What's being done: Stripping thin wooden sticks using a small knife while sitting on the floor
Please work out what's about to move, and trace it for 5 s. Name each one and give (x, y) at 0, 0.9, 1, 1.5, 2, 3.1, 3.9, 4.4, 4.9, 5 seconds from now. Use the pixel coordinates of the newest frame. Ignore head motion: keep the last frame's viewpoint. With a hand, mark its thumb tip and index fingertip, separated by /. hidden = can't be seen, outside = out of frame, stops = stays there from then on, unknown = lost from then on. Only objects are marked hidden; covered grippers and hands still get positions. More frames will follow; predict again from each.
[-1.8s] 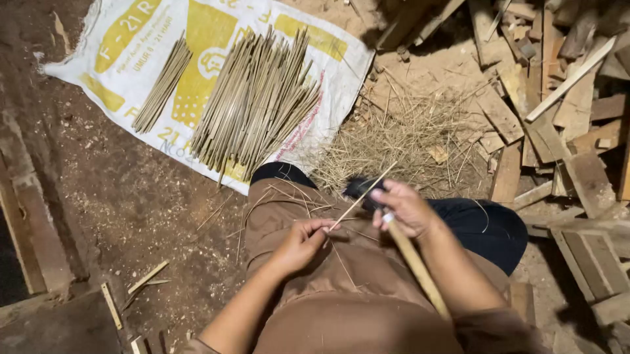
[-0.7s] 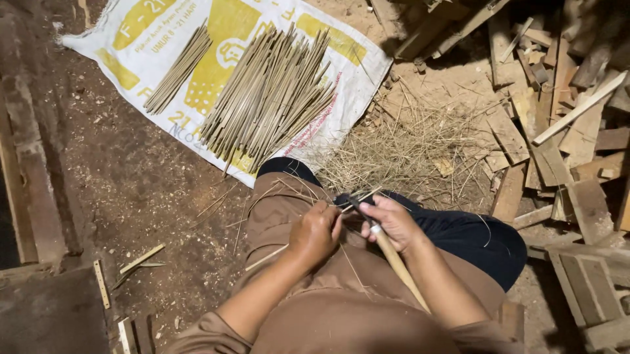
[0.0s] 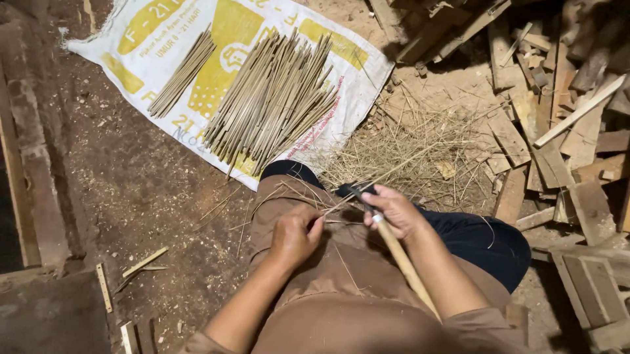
knife with long wooden handle: (395, 248) (467, 250) (428, 256) (345, 175) (284, 131) (311, 133) (368, 189) (393, 234) (445, 232) (393, 244)
thin wooden stick: (352, 196) (311, 210) (308, 211) (259, 177) hidden hidden hidden hidden hidden hidden
thin wooden stick: hidden hidden hidden hidden hidden hidden hidden (384, 156) (387, 172) (393, 163)
left hand: (322, 222)/(322, 219) (262, 246)/(264, 244) (265, 247)/(268, 245) (227, 214)/(229, 211) (184, 156)/(185, 157) (243, 116)/(236, 108) (257, 135)/(261, 144) (337, 199)/(337, 197) (343, 214)/(345, 211) (353, 205)/(354, 204)
right hand: (364, 196)/(362, 190) (460, 166)/(444, 160) (397, 177)/(403, 187) (302, 121)/(304, 119) (244, 89)/(244, 89) (289, 106)/(290, 107) (343, 147)/(344, 148) (370, 185)/(370, 183) (426, 153)/(435, 157) (367, 193)/(369, 193)

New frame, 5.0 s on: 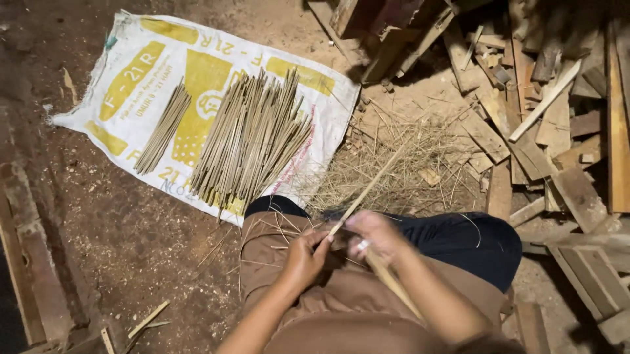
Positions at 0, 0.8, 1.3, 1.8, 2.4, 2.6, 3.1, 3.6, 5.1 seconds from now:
knife with long wooden handle: (380, 270) (417, 259) (427, 249) (404, 251) (368, 217) (323, 207) (318, 207) (321, 200) (374, 196)
thin wooden stick: (366, 191) (357, 210) (363, 208) (297, 156) (320, 144) (260, 141) (256, 123) (275, 119) (394, 109)
left hand: (334, 239)/(336, 236) (325, 248)/(327, 245) (322, 255)/(325, 250) (325, 221)/(320, 219) (366, 199)/(360, 193) (330, 179)/(329, 176) (330, 174)/(334, 170) (344, 181)/(348, 174) (348, 196)/(341, 179)
right hand: (346, 223)/(349, 222) (388, 190)/(391, 190) (389, 186)/(389, 185) (377, 179)/(373, 181) (345, 140)/(343, 141) (373, 158)/(363, 153) (345, 227)/(329, 204) (351, 235)/(368, 253) (370, 146)/(376, 125)

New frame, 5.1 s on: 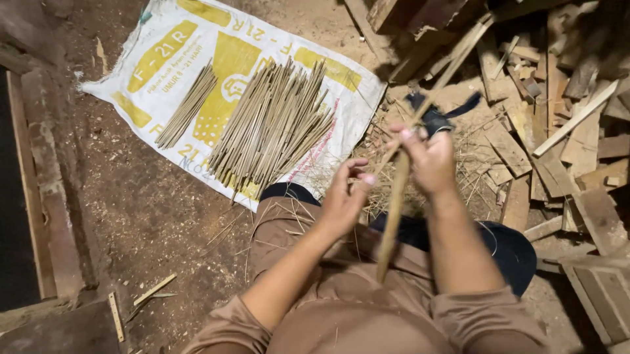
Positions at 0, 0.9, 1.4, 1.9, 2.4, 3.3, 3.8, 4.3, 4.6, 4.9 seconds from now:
knife with long wooden handle: (400, 185) (445, 256) (415, 270) (428, 259) (454, 250) (400, 273) (405, 276) (401, 275) (440, 259) (405, 270)
thin wooden stick: (431, 98) (380, 195) (384, 197) (384, 206) (388, 209) (390, 198) (387, 205) (389, 205) (393, 205) (409, 193)
left hand: (376, 181)/(369, 164) (326, 239)/(328, 231) (336, 239)/(339, 236) (334, 244)/(337, 239) (342, 250)/(347, 248) (349, 237)/(352, 235) (348, 244)/(354, 243) (350, 241)/(352, 238) (348, 240)/(350, 238) (361, 233)/(362, 230)
right hand: (402, 134)/(410, 114) (436, 188)/(421, 184) (387, 201)/(380, 202) (402, 193)/(399, 194) (427, 178)/(426, 174) (365, 221)/(373, 223) (368, 227)/(376, 227) (373, 219)/(380, 218) (418, 184)/(418, 179) (368, 220)/(371, 226)

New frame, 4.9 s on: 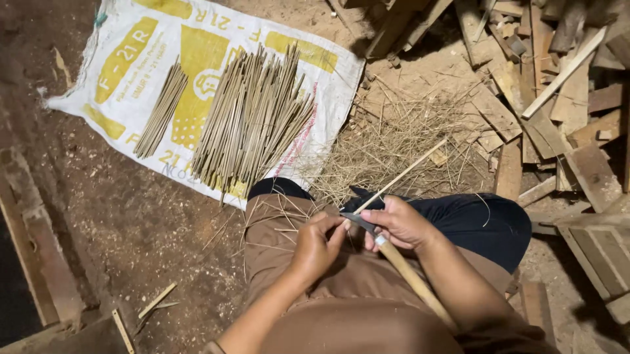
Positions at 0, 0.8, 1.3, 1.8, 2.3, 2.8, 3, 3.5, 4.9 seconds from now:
knife with long wooden handle: (397, 260) (408, 250) (468, 222) (443, 223) (464, 212) (448, 222) (392, 255) (413, 244) (448, 219)
thin wooden stick: (394, 181) (381, 185) (360, 198) (378, 194) (372, 198) (371, 197) (346, 210) (340, 214) (342, 213)
left hand: (349, 227)/(350, 224) (336, 227)/(336, 224) (322, 236)/(327, 234) (339, 237)/(344, 231) (332, 239)/(337, 234) (330, 234)/(328, 233) (339, 225)/(337, 223) (328, 229)/(326, 228) (329, 230)/(327, 226)
right hand: (355, 213)/(359, 219) (375, 200)/(375, 195) (467, 151)/(458, 142) (416, 158)/(414, 154) (449, 139)/(447, 135) (430, 152)/(435, 153) (356, 205)/(362, 210) (385, 186)/(390, 184) (427, 155)/(424, 150)

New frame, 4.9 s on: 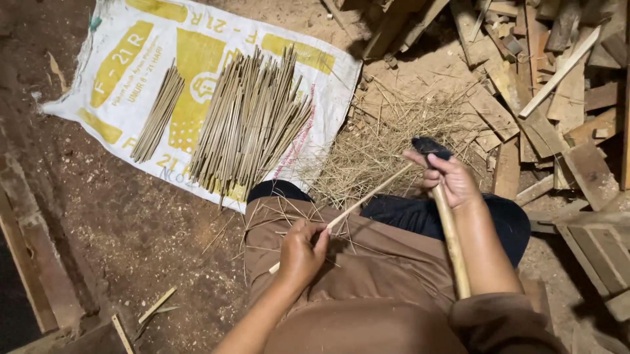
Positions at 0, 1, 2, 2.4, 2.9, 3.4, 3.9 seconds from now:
knife with long wooden handle: (447, 220) (422, 231) (407, 241) (396, 253) (421, 241) (402, 251) (424, 249)
thin wooden stick: (342, 216) (336, 214) (331, 225) (337, 228) (284, 191) (241, 233) (369, 194)
left hand: (328, 233)/(327, 230) (327, 226)/(326, 225) (333, 228)/(331, 228) (337, 233)/(337, 237) (283, 191)/(299, 203) (278, 205)/(286, 201) (310, 238)/(304, 212)
right hand: (425, 157)/(422, 152) (391, 175)/(392, 175) (370, 182)/(370, 179) (354, 204)/(356, 195) (397, 194)/(397, 193) (380, 191)/(358, 201) (395, 190)/(395, 189)

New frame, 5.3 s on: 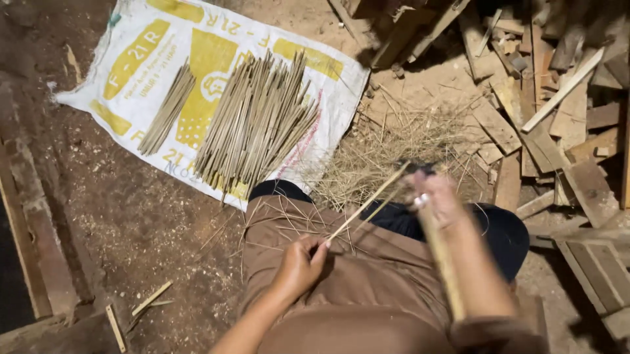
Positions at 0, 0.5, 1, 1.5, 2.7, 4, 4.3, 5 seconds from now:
knife with long wooden handle: (435, 238) (443, 239) (425, 244) (447, 226) (399, 256) (391, 269) (432, 224) (381, 265)
thin wooden stick: (366, 204) (364, 204) (362, 202) (366, 202) (362, 205) (361, 209) (366, 210) (334, 227)
left hand: (327, 244)/(336, 248) (324, 246)/(329, 236) (325, 244)/(329, 251) (327, 246)/(337, 250) (324, 246)/(335, 240) (328, 251)/(340, 241) (327, 252)/(343, 245) (338, 231)/(340, 230)
right hand: (417, 173)/(405, 181) (416, 174)/(420, 179) (398, 181)/(400, 178) (426, 162)/(425, 173) (367, 205)/(374, 198) (352, 223)/(354, 223) (405, 162)/(407, 162) (343, 229)/(342, 226)

